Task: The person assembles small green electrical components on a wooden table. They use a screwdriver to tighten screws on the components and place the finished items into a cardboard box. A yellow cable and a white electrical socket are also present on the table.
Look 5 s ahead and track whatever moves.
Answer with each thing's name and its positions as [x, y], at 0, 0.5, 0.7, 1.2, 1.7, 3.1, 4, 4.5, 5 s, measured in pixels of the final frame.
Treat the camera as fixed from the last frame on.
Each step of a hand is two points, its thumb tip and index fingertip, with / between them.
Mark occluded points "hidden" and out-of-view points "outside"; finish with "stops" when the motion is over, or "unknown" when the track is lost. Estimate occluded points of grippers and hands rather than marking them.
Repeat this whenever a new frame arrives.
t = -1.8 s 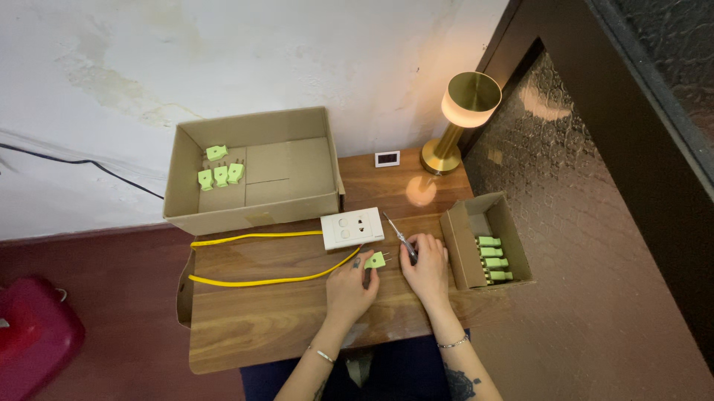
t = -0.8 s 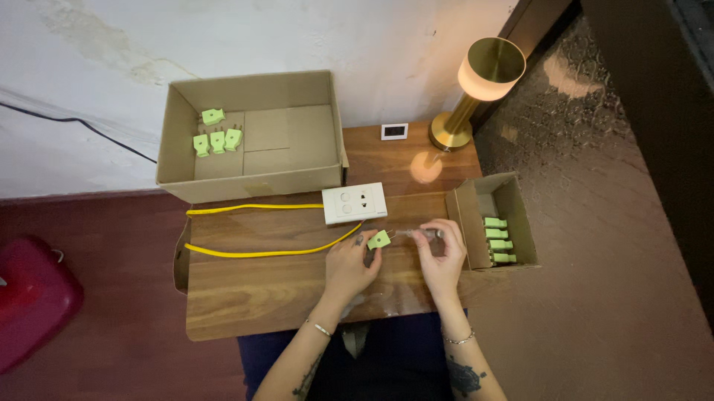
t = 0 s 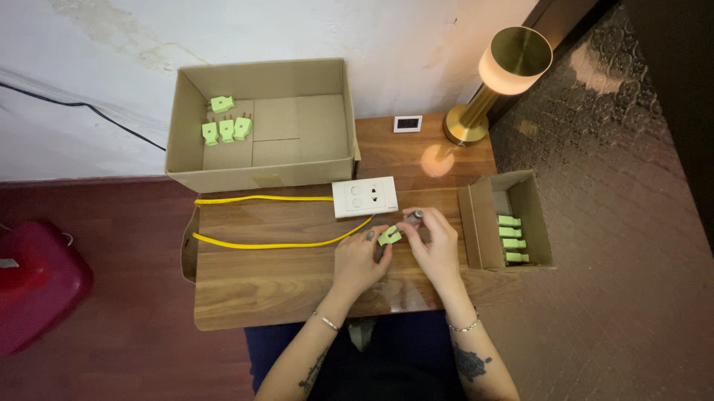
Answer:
right hand: [398, 222]/[404, 219] [392, 223]/[396, 219] [392, 226]/[393, 221] [406, 232]/[389, 209] [390, 225]/[400, 216] [383, 233]/[390, 225] [393, 229]/[388, 221] [391, 233]/[396, 222] [389, 235]/[391, 211]

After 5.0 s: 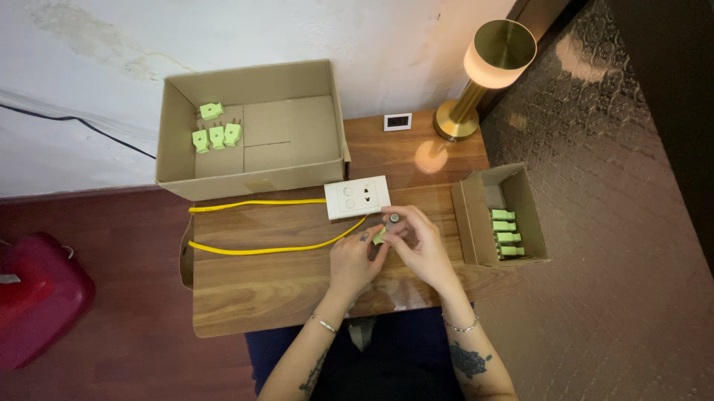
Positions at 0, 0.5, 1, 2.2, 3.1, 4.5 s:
right hand: [382, 235]/[383, 211] [382, 236]/[384, 228] [379, 239]/[386, 221] [385, 230]/[380, 219] [390, 230]/[385, 209] [390, 229]/[380, 216]

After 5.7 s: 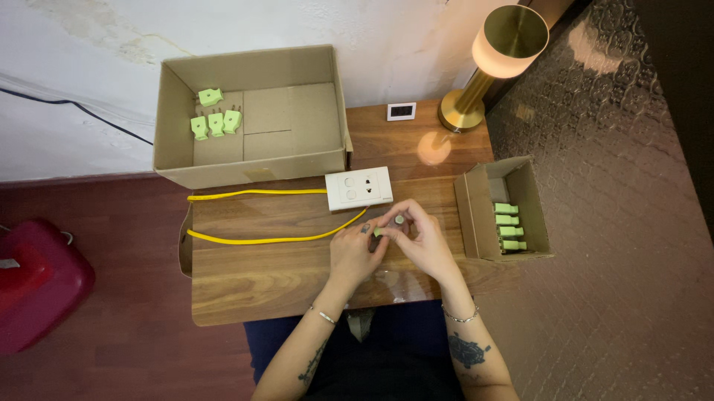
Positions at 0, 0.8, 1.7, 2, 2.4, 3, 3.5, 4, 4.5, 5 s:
clear-handled screwdriver: [395, 222] [393, 221] [395, 220] [394, 218] [395, 212] [409, 213] [428, 206] [425, 200] stops
left hand: [385, 240]/[382, 223] [384, 241]/[382, 224] [385, 239]/[381, 224] [386, 239]/[384, 221] [387, 238]/[383, 221] [386, 239]/[382, 220] [388, 239]/[383, 220] [387, 239]/[381, 215] [389, 238]/[380, 220] [381, 254]/[379, 234]
right hand: [377, 231]/[383, 217] [375, 231]/[379, 216] [380, 229]/[385, 213] [385, 224]/[384, 215] [390, 221]/[385, 197] [397, 217]/[401, 206] [424, 214]/[430, 213] [421, 224]/[416, 218] [408, 232]/[404, 222] [393, 244]/[392, 229]

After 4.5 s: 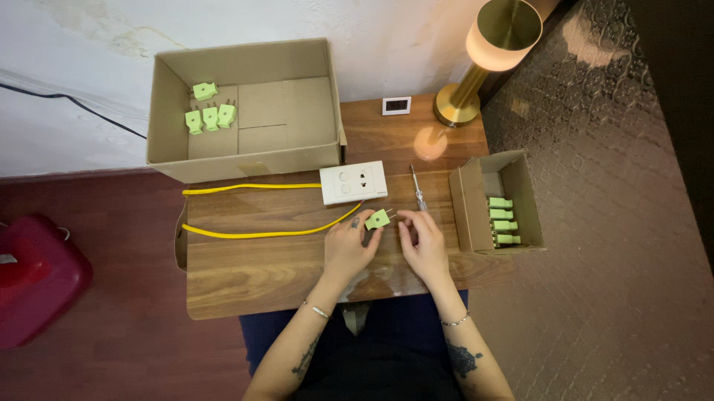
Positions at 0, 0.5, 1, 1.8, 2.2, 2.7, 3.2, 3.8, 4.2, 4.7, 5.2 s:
green two-pin plug body: [377, 221] [375, 235] stops
green plug cover: [377, 219] [375, 234] [375, 233] [377, 234] [388, 215] [386, 215] [384, 215] [392, 210] stops
left hand: [382, 231]/[374, 213] [374, 247]/[372, 228] stops
right hand: [402, 225]/[397, 215] [386, 237]/[385, 222] [382, 244]/[382, 227] [385, 241]/[384, 226] [395, 225]/[399, 209] [397, 223]/[390, 207] [394, 223]/[386, 213] [400, 219]/[397, 213] [400, 221]/[397, 217] [393, 230]/[391, 228] [394, 229]/[392, 230]

